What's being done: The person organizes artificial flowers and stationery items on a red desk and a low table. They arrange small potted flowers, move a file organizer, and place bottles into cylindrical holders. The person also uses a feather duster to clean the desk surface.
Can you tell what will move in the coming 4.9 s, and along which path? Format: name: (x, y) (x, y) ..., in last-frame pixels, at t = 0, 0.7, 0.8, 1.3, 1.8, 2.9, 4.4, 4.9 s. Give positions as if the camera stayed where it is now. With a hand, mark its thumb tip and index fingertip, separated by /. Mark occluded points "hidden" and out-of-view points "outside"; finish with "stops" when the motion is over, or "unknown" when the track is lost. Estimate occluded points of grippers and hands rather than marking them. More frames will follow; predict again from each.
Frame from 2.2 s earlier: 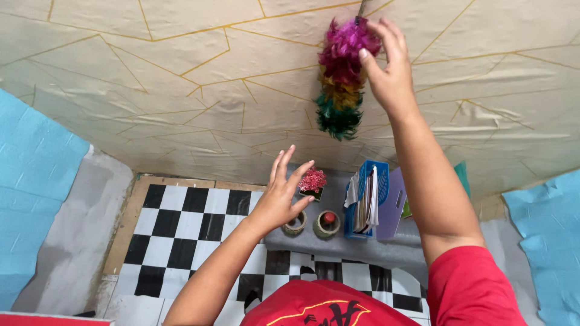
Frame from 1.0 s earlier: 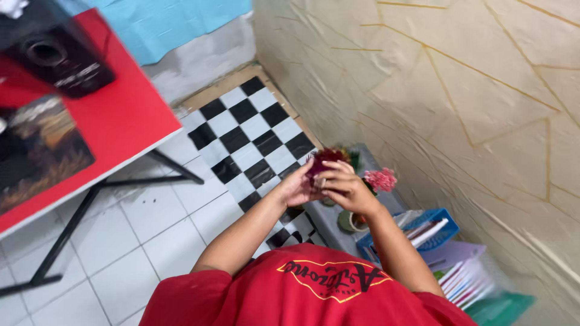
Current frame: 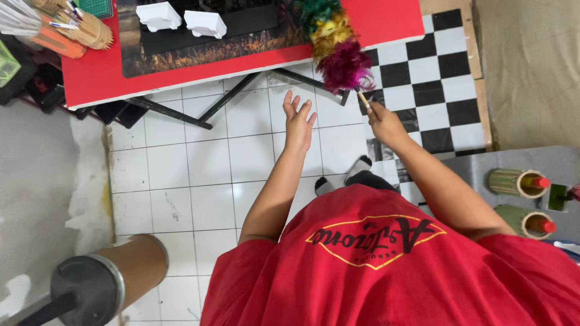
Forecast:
multicolored feather duster: (334, 41) (335, 27) (351, 19) (361, 39) (380, 36) outside outside outside
left hand: (308, 103)/(291, 91) (300, 35)/(287, 24) (311, 23)/(298, 11) (312, 3)/outside outside outside (403, 6)/outside outside
right hand: (370, 109)/(368, 107) (390, 77)/(391, 71) (403, 67)/(402, 61) (428, 69)/(424, 57) (438, 61)/(438, 53) outside outside (452, 6)/outside

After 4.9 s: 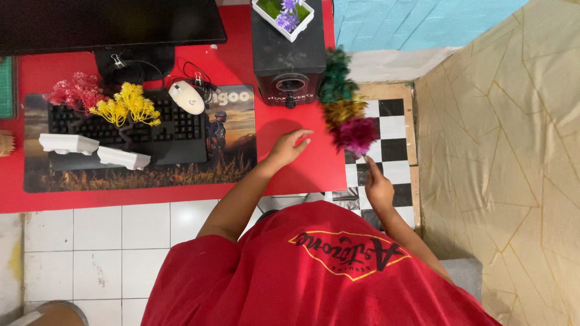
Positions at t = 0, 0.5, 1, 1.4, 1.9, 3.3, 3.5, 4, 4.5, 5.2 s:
multicolored feather duster: (345, 112) (322, 172) (349, 157) (385, 134) (375, 44) (332, 48) (313, 103) (336, 146) (333, 150) (335, 140)
purple artificial flowers in white pot: (285, 13) (285, 13) (285, 13) (285, 13) (267, 0) (164, 63) (163, 66) (164, 72) (158, 91) (193, 131)
left hand: (308, 143)/(310, 132) (229, 118)/(232, 113) (206, 105)/(208, 98) (286, 58)/(254, 12) (286, 39)/outside (218, 93)/(174, 62) (214, 96)/(187, 70) (212, 107)/(186, 82) (206, 127)/(176, 100) (240, 163)/(205, 133)
right hand: (367, 173)/(368, 158) (352, 224)/(348, 211) (365, 219)/(364, 204) (396, 201)/(400, 190) (403, 127)/(405, 112) (375, 120)/(375, 106) (375, 144)/(374, 133) (388, 191)/(388, 181) (370, 211)/(371, 201) (376, 198)/(377, 188)

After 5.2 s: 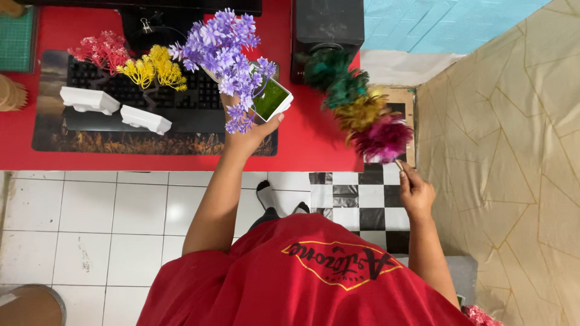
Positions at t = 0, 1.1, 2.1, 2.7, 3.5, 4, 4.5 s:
multicolored feather duster: (362, 113) (341, 110) (366, 128) (340, 132) (280, 18) (242, 52) (254, 34)
purple artificial flowers in white pot: (241, 76) (235, 115) (247, 119) (217, 115) (128, 76) (118, 63) (120, 68)
left hand: (282, 116)/(250, 82) (276, 147)/(243, 122) (285, 150)/(252, 123) (261, 146)/(223, 119) (180, 115)/(134, 79) (167, 108)/(125, 69) (168, 112)/(122, 68)
right hand: (399, 170)/(400, 161) (390, 159)/(388, 150) (404, 182)/(405, 173) (374, 187)/(375, 177) (290, 99)/(288, 68) (275, 116)/(268, 97) (276, 103)/(270, 80)

